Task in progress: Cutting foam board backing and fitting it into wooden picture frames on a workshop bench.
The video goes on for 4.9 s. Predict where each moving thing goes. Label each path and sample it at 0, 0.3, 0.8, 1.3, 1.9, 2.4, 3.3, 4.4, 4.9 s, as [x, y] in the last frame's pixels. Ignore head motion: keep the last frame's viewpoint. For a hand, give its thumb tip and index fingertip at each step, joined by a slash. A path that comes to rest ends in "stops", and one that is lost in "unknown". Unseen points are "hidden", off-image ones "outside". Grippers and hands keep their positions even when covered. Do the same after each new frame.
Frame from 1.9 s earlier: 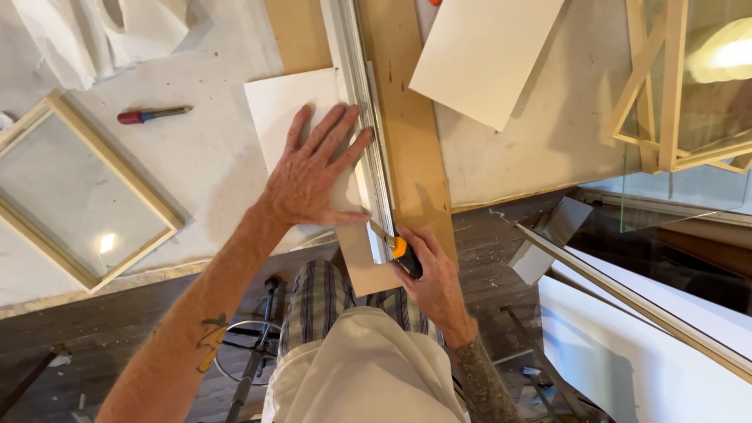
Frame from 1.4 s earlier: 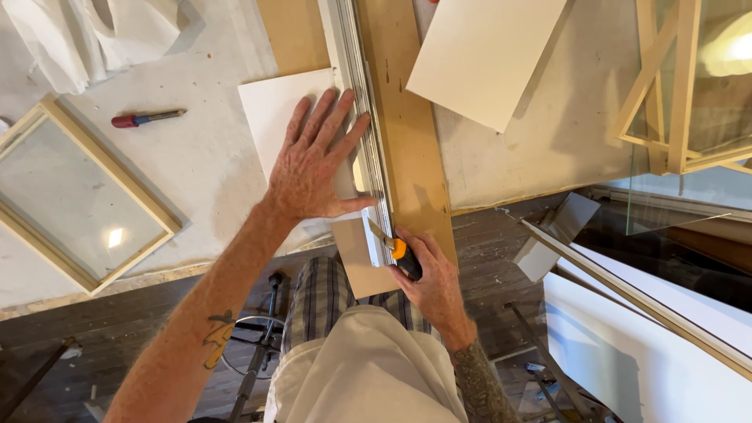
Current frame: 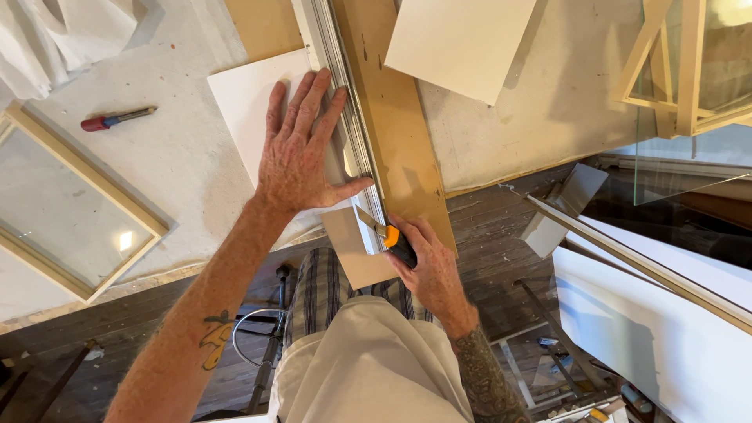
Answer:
orange and black utility knife: [396, 242] [396, 241] [398, 241] [398, 240] [399, 241] [393, 179] [342, 94] [381, 204] [406, 223]
right hand: [384, 254]/[391, 216] [383, 254]/[391, 215] [384, 254]/[392, 214] [384, 252]/[392, 214] [387, 253]/[392, 214] [378, 192]/[392, 144] [355, 127]/[354, 58] [388, 226]/[392, 179] [408, 247]/[418, 188]

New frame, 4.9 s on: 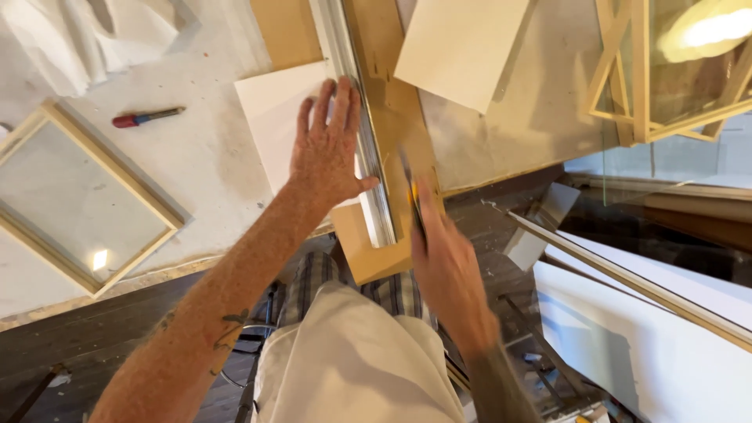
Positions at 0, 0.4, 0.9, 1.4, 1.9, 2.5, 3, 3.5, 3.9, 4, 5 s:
orange and black utility knife: [416, 206] [367, 97] [383, 161] [425, 246] [420, 173] [396, 178] [373, 170] [391, 181] stops
white foam backing board: [297, 134] [297, 134] [297, 134] [297, 134] [297, 134] [282, 160] [173, 245] [53, 287] [27, 224] [44, 224] [38, 218]
thin white foam strip: hidden hidden hidden [385, 155] [387, 136] stops
left hand: [377, 184]/[355, 92] [374, 185]/[355, 96] [379, 180]/[354, 90] [377, 183]/[354, 90] [379, 180]/[357, 93] [231, 148]/[221, 137] [123, 264]/[120, 250] [30, 286]/[30, 270] [80, 283]/[8, 261] [106, 288]/[20, 258] [85, 273]/[47, 242]
right hand: [416, 229]/[424, 177] [372, 121]/[371, 64] [381, 174]/[387, 128] [421, 271]/[431, 219] [401, 185]/[421, 169] [376, 211]/[401, 173] [317, 223]/[322, 182] [133, 287]/[129, 260] [126, 209]/[123, 179] [135, 204]/[133, 173] [134, 211]/[114, 188]

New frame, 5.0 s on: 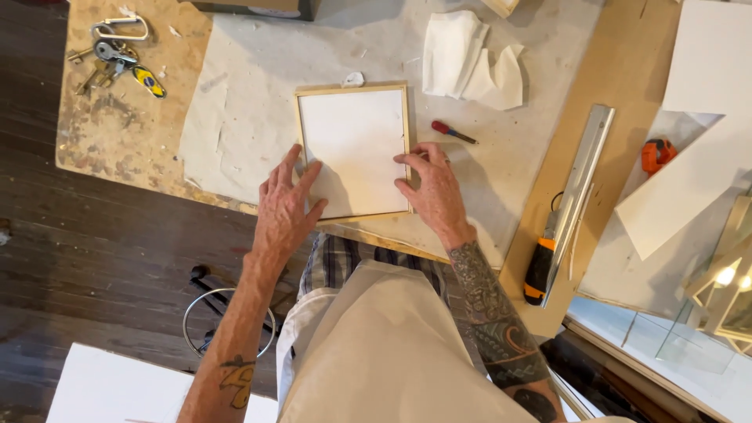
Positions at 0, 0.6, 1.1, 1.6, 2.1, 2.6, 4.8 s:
white foam backing board: [355, 153] [362, 169] outside outside outside stops
light wooden picture frame with glass: [355, 153] [362, 169] outside outside outside stops
wide white foam offcut: [713, 59] [713, 59] [713, 59] [713, 59] [713, 59] [713, 59] outside
left hand: [322, 203]/[319, 165] [313, 198]/[304, 173] outside outside outside outside [443, 144]/[446, 129]
right hand: [397, 184]/[396, 160] [414, 199]/[417, 182] outside outside outside outside outside

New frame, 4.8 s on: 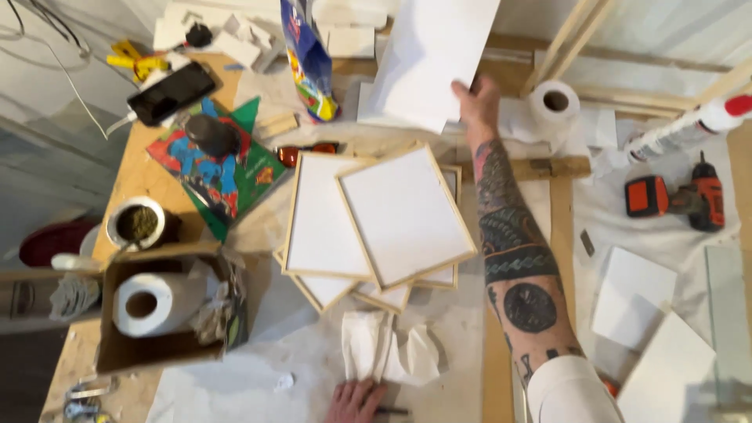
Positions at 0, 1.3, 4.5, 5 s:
oblong white foam offcut: [664, 376] [664, 376] outside outside
wide white foam offcut: [437, 53] outside outside outside
white foam offcut sheet: [394, 94] outside hidden hidden
small white foam offcut: [635, 297] [635, 297] outside outside
left hand: [380, 405]/[382, 386] outside outside outside
right hand: [453, 82]/[460, 79] outside outside outside

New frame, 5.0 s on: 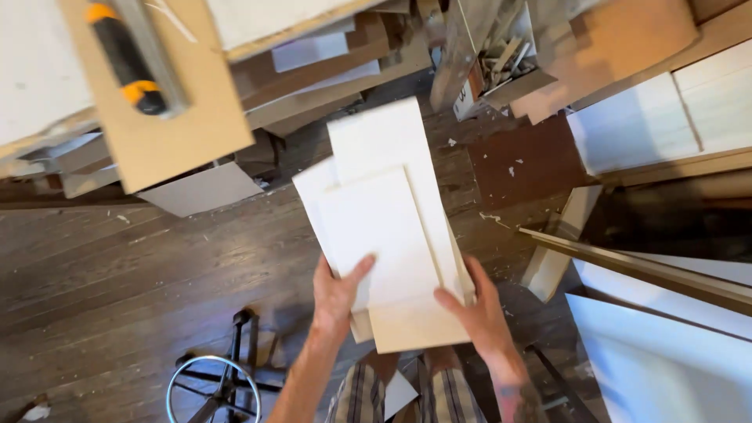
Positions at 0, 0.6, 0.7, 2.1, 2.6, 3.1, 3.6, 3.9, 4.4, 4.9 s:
oblong white foam offcut: [394, 217] [419, 107] [412, 99] hidden hidden hidden hidden hidden hidden hidden
wide white foam offcut: [347, 235] [351, 117] [339, 106] hidden hidden hidden hidden hidden hidden hidden
small white foam offcut: [378, 241] [394, 120] [384, 112] hidden hidden hidden hidden hidden hidden hidden
left hand: [374, 259]/[343, 245] [347, 226]/[363, 221] [354, 225]/[365, 216] outside outside outside outside [126, 411]/[141, 382] [295, 153]/[305, 131] [415, 23]/[420, 19]
right hand: [434, 292]/[468, 255] [419, 132]/[453, 108] [407, 113]/[445, 91] unknown

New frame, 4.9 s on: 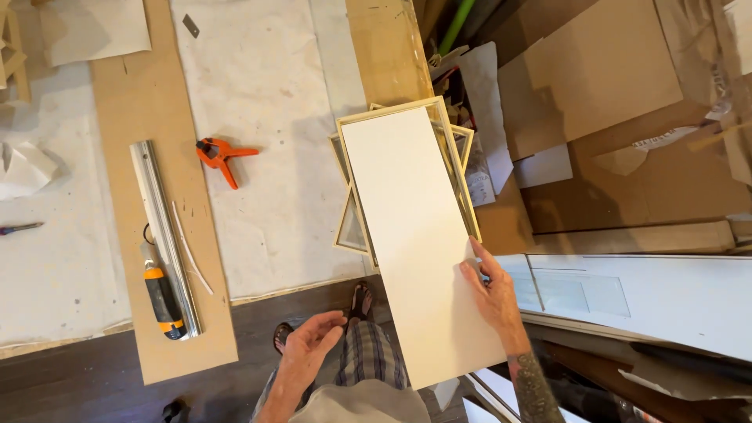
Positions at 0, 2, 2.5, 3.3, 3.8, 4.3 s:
long white foam board: [421, 247] [108, 342] [96, 297] [71, 264] stops
medium rectangular white foam board: hidden outside outside outside [421, 213] [499, 179]
left hand: [338, 331]/[342, 316] outside unknown
right hand: [465, 267]/[471, 241] [130, 371]/[155, 338] [115, 340]/[134, 313] [350, 402]/[382, 361] [468, 251]/[480, 219] [515, 248]/[529, 225]

